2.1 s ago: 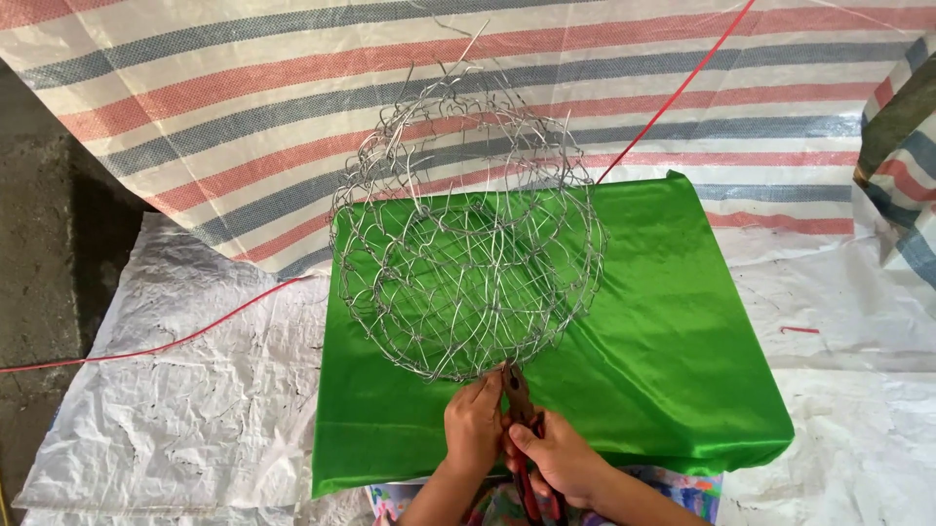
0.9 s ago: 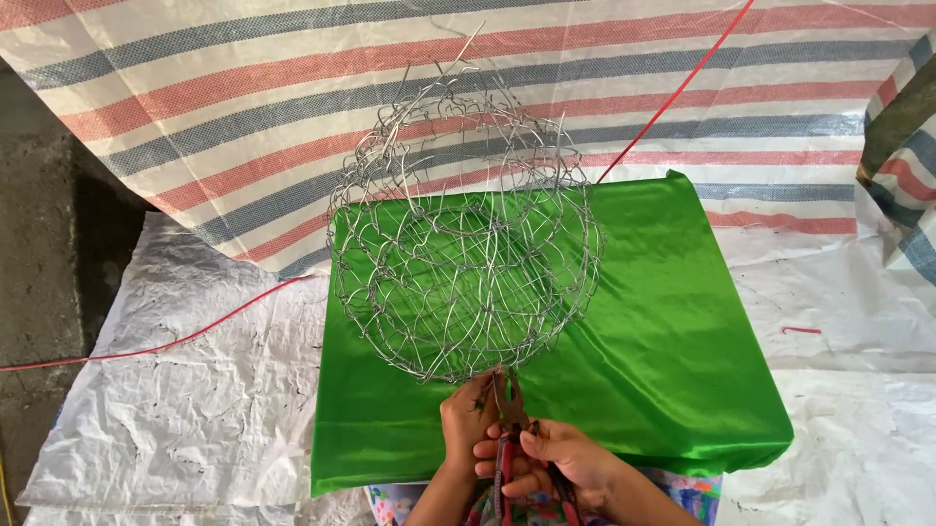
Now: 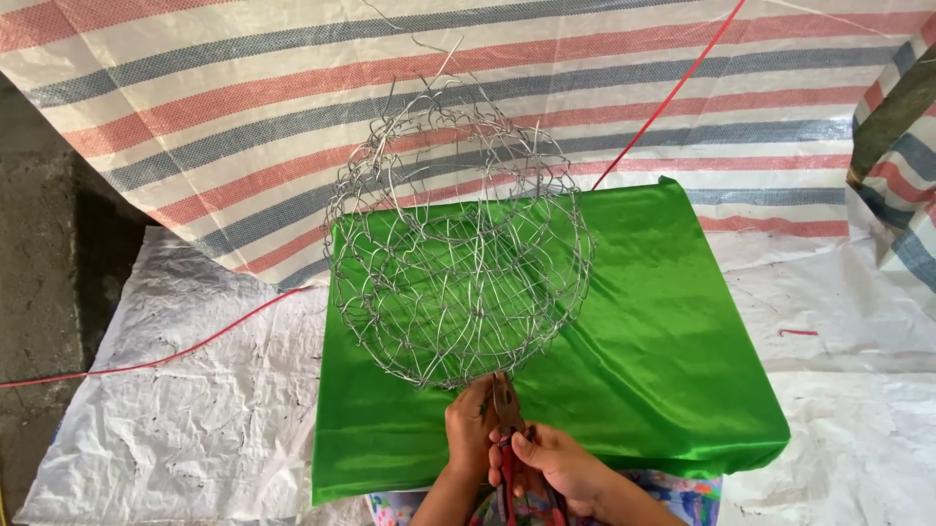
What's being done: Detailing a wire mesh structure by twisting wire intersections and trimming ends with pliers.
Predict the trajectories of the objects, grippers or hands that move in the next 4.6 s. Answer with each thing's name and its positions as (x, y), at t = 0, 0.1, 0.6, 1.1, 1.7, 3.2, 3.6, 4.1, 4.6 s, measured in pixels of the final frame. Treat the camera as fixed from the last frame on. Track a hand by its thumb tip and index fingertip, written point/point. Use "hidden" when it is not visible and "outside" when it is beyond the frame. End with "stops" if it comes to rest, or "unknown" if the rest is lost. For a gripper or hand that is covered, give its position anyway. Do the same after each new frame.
right hand: (514, 434)/(493, 440) (513, 438)/(496, 441) (509, 438)/(495, 443) (515, 448)/(487, 436) (518, 444)/(491, 443) (510, 446)/(494, 438) (518, 467)/(501, 455) (505, 442)/(487, 419) (502, 431)/(484, 417)

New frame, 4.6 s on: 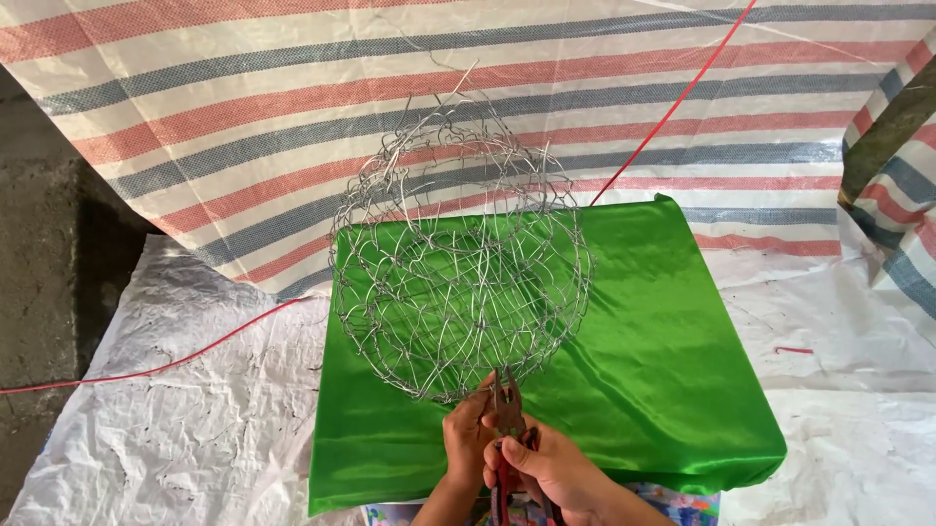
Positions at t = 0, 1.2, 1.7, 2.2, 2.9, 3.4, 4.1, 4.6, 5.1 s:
wire mesh basket: (461, 256) (456, 264) (458, 260) (459, 256) (456, 253) (457, 250) (460, 250) (465, 252) (480, 252)
red and black pliers: (513, 441) (507, 436) (505, 417) (509, 412) (506, 411) (501, 385) (505, 383) (512, 382) (515, 387)
left hand: (502, 416)/(493, 376) (458, 358)/(438, 332) (468, 336)/(445, 293) (435, 340)/(469, 306) (465, 322)/(470, 308) (461, 316)/(469, 302) (457, 327)/(473, 309) (447, 329)/(475, 308) (493, 312)/(484, 306)
right hand: (505, 442)/(487, 427) (504, 450)/(477, 422) (500, 410)/(476, 409) (506, 409)/(483, 403) (502, 417)/(478, 408) (500, 383)/(472, 384) (505, 378)/(478, 376) (512, 378)/(486, 371) (511, 383)/(490, 378)

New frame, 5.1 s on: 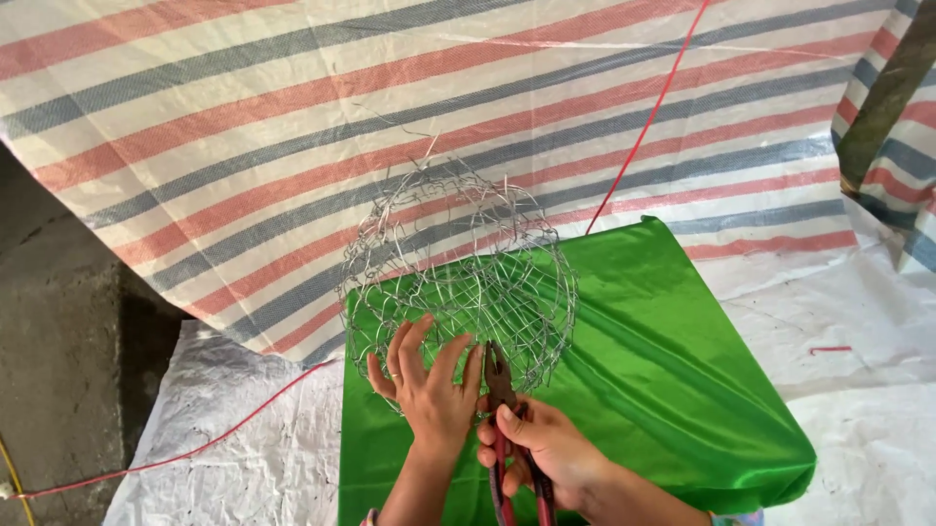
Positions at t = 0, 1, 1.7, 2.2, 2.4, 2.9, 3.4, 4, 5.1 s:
red and black pliers: (506, 412) (511, 401) (513, 398) (512, 398) (513, 399) (514, 400) (515, 398) (530, 416) (616, 378)
left hand: (477, 343)/(467, 339) (479, 314)/(482, 296) (467, 319)/(473, 292) (492, 288)/(479, 274) (482, 277)/(470, 290) (482, 256)/(474, 240) (488, 257)/(467, 267) (487, 266)/(469, 265) (459, 417)/(397, 383)
right hand: (500, 409)/(483, 407) (510, 397)/(487, 395) (513, 399)/(491, 393) (510, 400)/(488, 395) (512, 400)/(490, 396) (511, 400)/(488, 395) (515, 398)/(492, 394) (531, 424)/(499, 415) (607, 397)/(603, 365)

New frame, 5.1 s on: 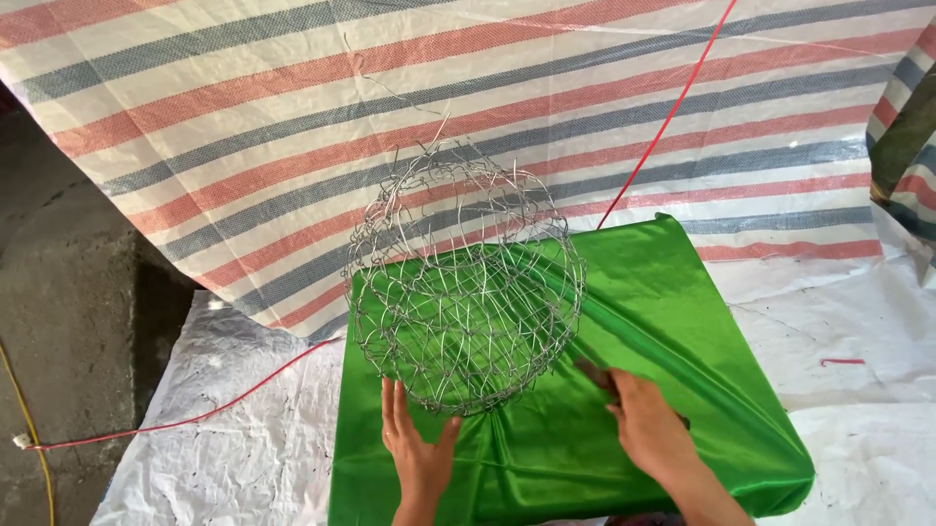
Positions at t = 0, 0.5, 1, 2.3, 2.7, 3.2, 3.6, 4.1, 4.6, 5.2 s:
wire mesh basket: (465, 285) (465, 287) (466, 289) (462, 289) (447, 269) (417, 251) (444, 240) (470, 260) (479, 272) (488, 277)
red and black pliers: (622, 392) (603, 417) (598, 415) (598, 415) (598, 415) (598, 415) (598, 415) (591, 421) (588, 512) (557, 477)
left hand: (460, 420)/(400, 382) (465, 423)/(405, 383) (458, 409)/(421, 395) (450, 408)/(418, 398) (399, 376)/(378, 363) (372, 376)/(359, 360) (384, 379)/(373, 358) (408, 384)/(391, 365) (458, 395)/(425, 385) (470, 407)/(435, 391)
right hand: (612, 410)/(609, 377) (588, 437)/(594, 384) (581, 349)/(601, 310) (577, 304)/(599, 272) (579, 310)/(584, 259) (470, 506)/(460, 447) (565, 424)/(568, 385) (587, 441)/(589, 407) (600, 524)/(576, 518) (564, 496)/(539, 473)

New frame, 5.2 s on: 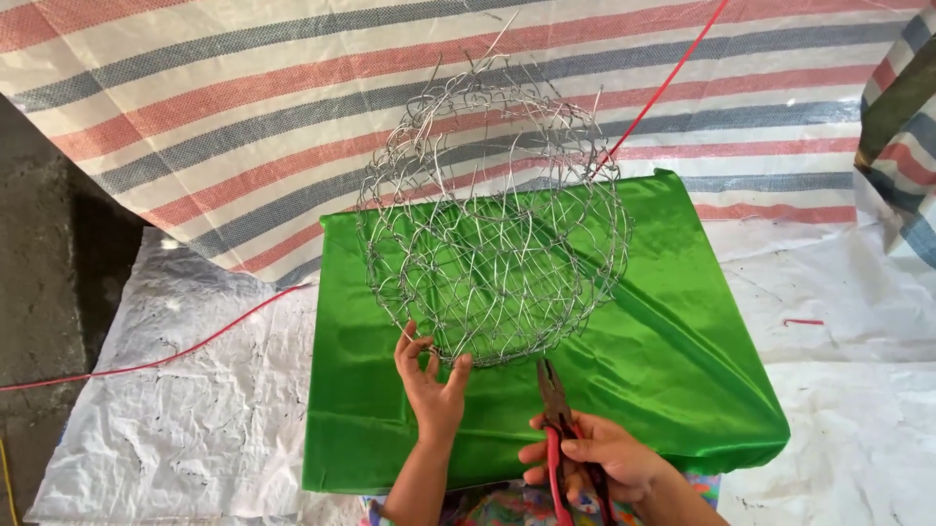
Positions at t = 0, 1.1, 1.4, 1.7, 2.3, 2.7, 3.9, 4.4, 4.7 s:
wire mesh basket: (493, 222) (495, 220) (498, 220) (499, 219) (500, 179) (500, 167) (508, 173) stops
red and black pliers: (562, 427) (557, 413) (612, 424) (645, 396) (612, 372) (605, 380) stops
left hand: (470, 358)/(434, 341) (447, 363)/(451, 354) (453, 359)/(450, 350) (464, 362)/(450, 358) (481, 300)/(469, 305) (497, 275)/(479, 282) (509, 295)/(508, 302) (537, 287)/(523, 290) (540, 289)/(529, 293)
right hand: (566, 445)/(539, 422) (567, 412)/(538, 410) (610, 436)/(586, 424) (640, 406)/(636, 396) (607, 383)/(590, 346) (568, 368)/(573, 333) (535, 308)/(524, 277) (536, 291)/(542, 270) (540, 295)/(541, 276)

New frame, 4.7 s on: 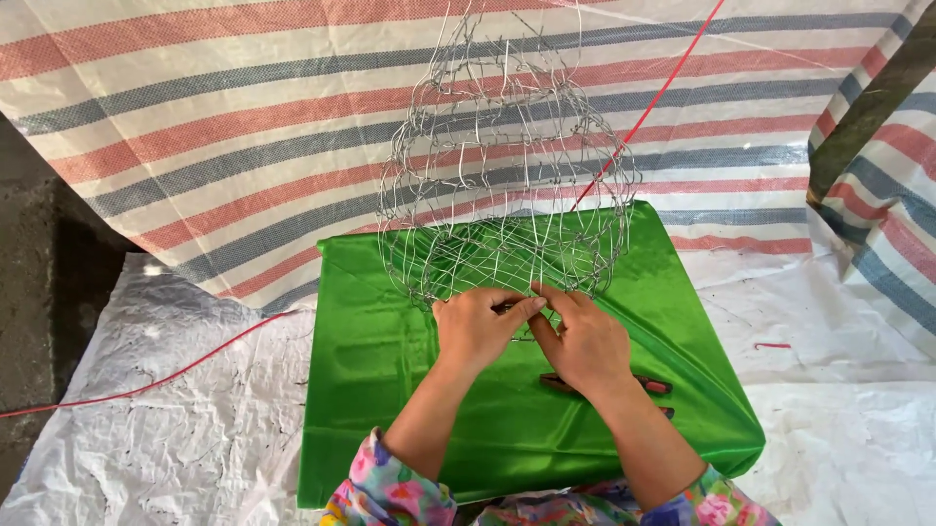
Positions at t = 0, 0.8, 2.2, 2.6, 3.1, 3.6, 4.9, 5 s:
wire mesh basket: (507, 191) (506, 203) (512, 229) (508, 232) (514, 233) (513, 243) stops
red and black pliers: (597, 389) (597, 389) (597, 389) (597, 389) (596, 384) (598, 400) (508, 350) (505, 354)
left hand: (539, 302)/(527, 307) (526, 315)/(515, 324) (552, 370)/(526, 365) (530, 365)/(522, 345) (533, 378)/(522, 355) (476, 368)/(465, 348) (497, 326)/(493, 300) (495, 333)/(490, 307)
right hand: (538, 308)/(537, 291) (539, 326)/(532, 295) (548, 374)/(540, 350) (541, 373)/(538, 353) (602, 385)/(606, 360) (602, 420)/(612, 404) (534, 383)/(483, 370) (530, 378)/(483, 378)

